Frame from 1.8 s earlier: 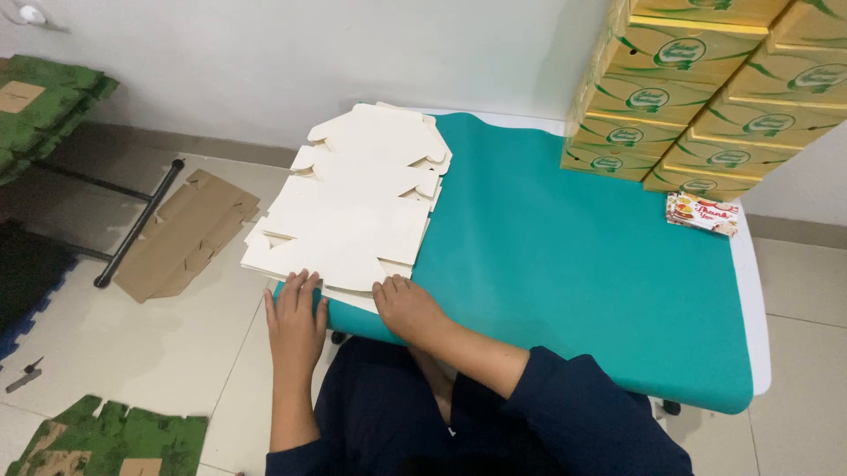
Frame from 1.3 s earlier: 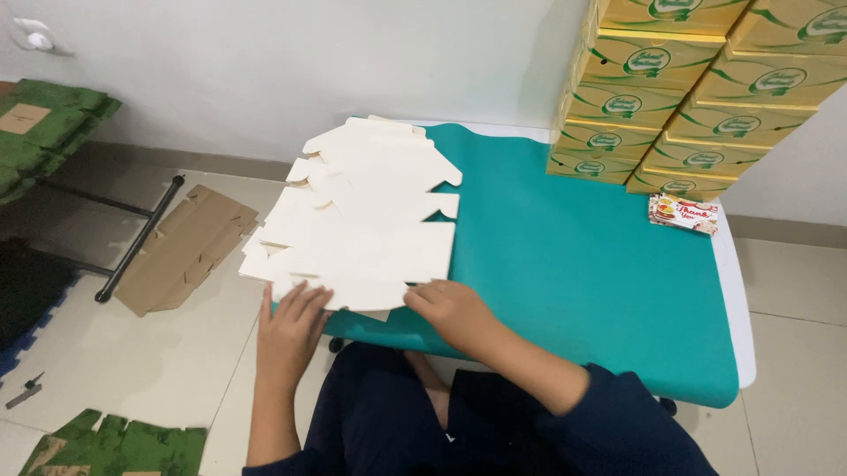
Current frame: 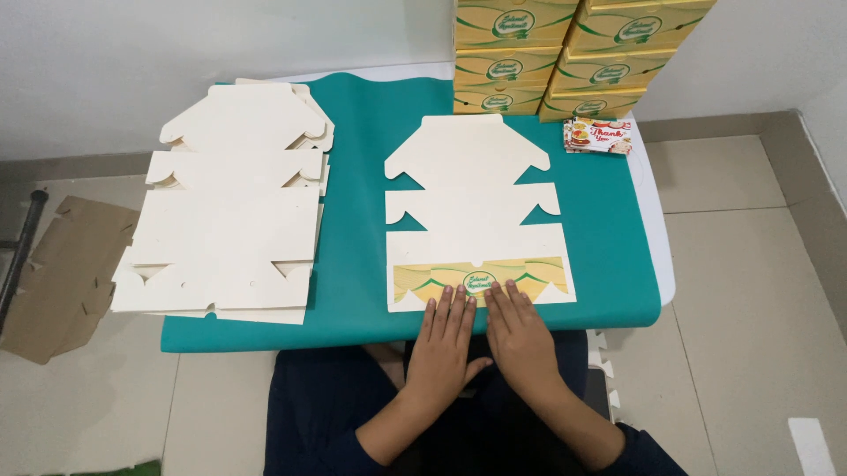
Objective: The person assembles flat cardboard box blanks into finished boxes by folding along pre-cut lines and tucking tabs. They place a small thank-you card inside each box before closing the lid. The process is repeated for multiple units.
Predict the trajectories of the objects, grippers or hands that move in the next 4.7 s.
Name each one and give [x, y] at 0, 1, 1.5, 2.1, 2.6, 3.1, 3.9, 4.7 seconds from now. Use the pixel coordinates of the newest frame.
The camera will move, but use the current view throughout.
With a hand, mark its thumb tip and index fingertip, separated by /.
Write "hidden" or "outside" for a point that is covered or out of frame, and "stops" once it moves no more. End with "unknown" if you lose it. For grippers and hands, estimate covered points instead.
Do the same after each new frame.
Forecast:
yellow and white cardboard box blank: [472, 214] [473, 214] [472, 215] [485, 252] [480, 244] [481, 243] [482, 243] [492, 248]
left hand: [491, 363]/[474, 298] [477, 348]/[462, 302] [463, 343]/[444, 310] [495, 362]/[491, 317] [504, 351]/[479, 293] [499, 349]/[479, 294] [471, 344]/[441, 295] [439, 302]/[408, 257]
right hand: [488, 318]/[485, 293] [482, 319]/[473, 306] [511, 311]/[500, 282] [530, 263]/[524, 248] [507, 258]/[495, 241] [485, 308]/[481, 298] [483, 311]/[474, 297] [531, 304]/[568, 256]

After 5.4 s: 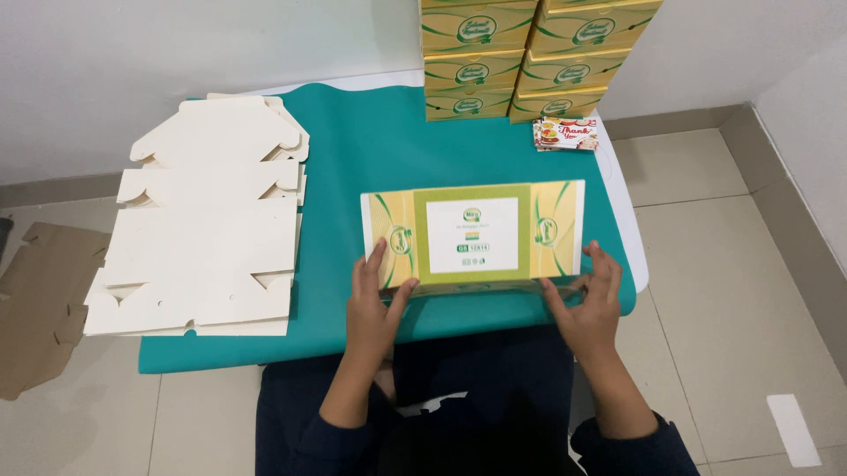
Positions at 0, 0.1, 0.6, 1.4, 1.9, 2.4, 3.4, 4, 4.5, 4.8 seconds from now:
yellow and white cardboard box blank: [472, 242] [470, 230] [463, 227] [463, 227] [462, 228] [464, 228] [513, 155] [473, 235] [465, 236] [457, 235]
left hand: [416, 281]/[383, 239] [414, 263]/[390, 226] [460, 324]/[444, 289] [466, 335]/[444, 290] [464, 335]/[443, 290] [455, 337]/[435, 293] [396, 327]/[383, 305] [364, 307]/[357, 282] [354, 297]/[366, 294] [342, 299]/[346, 280]
right hand: [547, 282]/[596, 244] [542, 269]/[589, 235] [481, 291]/[481, 278] [485, 294]/[480, 285] [547, 285]/[538, 281] [470, 303]/[463, 291] [570, 264]/[554, 247] [455, 311]/[428, 292] [428, 333]/[428, 293] [389, 332]/[386, 299]

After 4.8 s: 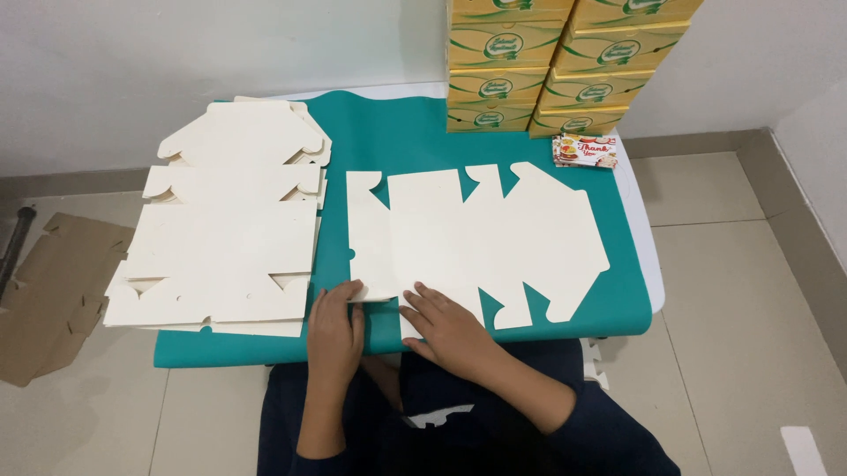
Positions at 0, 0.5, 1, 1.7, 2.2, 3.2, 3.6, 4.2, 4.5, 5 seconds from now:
left hand: [357, 305]/[361, 287] [367, 311]/[369, 287] [375, 327]/[371, 295] [381, 322]/[386, 290] [397, 332]/[394, 294] [390, 327]/[394, 292] [465, 337]/[443, 286] [502, 331]/[478, 288] [509, 340]/[480, 284] [513, 345]/[480, 287]
right hand: [402, 341]/[400, 307] [393, 325]/[381, 299] [388, 318]/[377, 293] [425, 337]/[421, 309] [431, 262]/[431, 237] [460, 299]/[451, 284] [466, 314]/[450, 289] [508, 331]/[499, 302] [512, 265]/[518, 251] [510, 293]/[500, 285]

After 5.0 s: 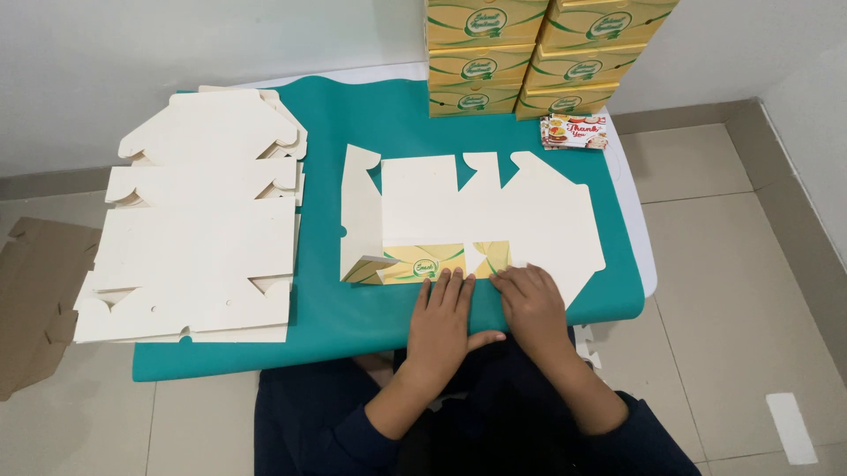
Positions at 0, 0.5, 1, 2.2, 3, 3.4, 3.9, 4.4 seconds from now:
left hand: [507, 339]/[472, 279] [506, 336]/[471, 280] [504, 335]/[474, 280] [472, 346]/[451, 304] [403, 319]/[407, 313] [419, 352]/[420, 347] [415, 350]/[420, 346] [412, 355]/[412, 350]
right hand: [502, 285]/[492, 277] [542, 328]/[541, 280] [543, 259]/[558, 242] [597, 271]/[594, 243] [440, 358]/[437, 354] [436, 353]/[436, 350] [458, 357]/[444, 349] [520, 347]/[516, 336]

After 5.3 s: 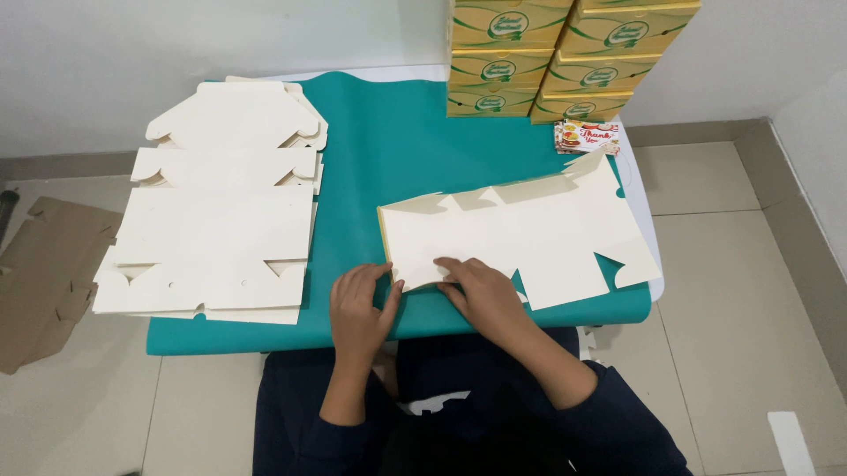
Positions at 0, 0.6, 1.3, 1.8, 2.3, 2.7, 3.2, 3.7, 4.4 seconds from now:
left hand: [402, 281]/[392, 267] [398, 274]/[384, 252] [406, 290]/[398, 275] [404, 292]/[396, 275] [405, 295]/[397, 279] [453, 317]/[423, 272] [493, 317]/[467, 263] [493, 316]/[464, 265] [522, 324]/[499, 256]
right hand: [445, 288]/[438, 262] [435, 262]/[435, 239] [413, 283]/[406, 271] [440, 308]/[430, 283] [496, 264]/[498, 241] [484, 254]/[477, 251] [479, 290]/[473, 264] [486, 277]/[478, 266] [522, 327]/[511, 268]

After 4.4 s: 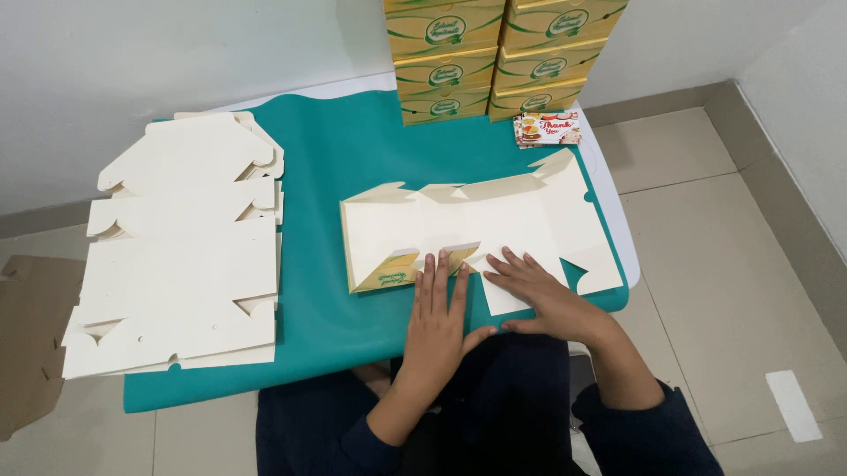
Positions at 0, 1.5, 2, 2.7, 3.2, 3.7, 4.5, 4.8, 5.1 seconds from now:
yellow and white cardboard box blank: [476, 233] [461, 241] [459, 239] [457, 240] [446, 236] [444, 234] stops
left hand: [500, 328]/[466, 264] [501, 339]/[470, 280] [503, 342]/[468, 280] [499, 337]/[470, 278] [485, 282]/[460, 232] [497, 260]/[496, 253] [456, 283]/[454, 268] [425, 284]/[408, 263] [455, 278]/[455, 274]
right hand: [502, 329]/[482, 272] [502, 281]/[500, 272] [604, 294]/[585, 286] [585, 255]/[595, 245] [548, 268]/[546, 258] [547, 253]/[551, 241] [514, 266]/[512, 256] stops

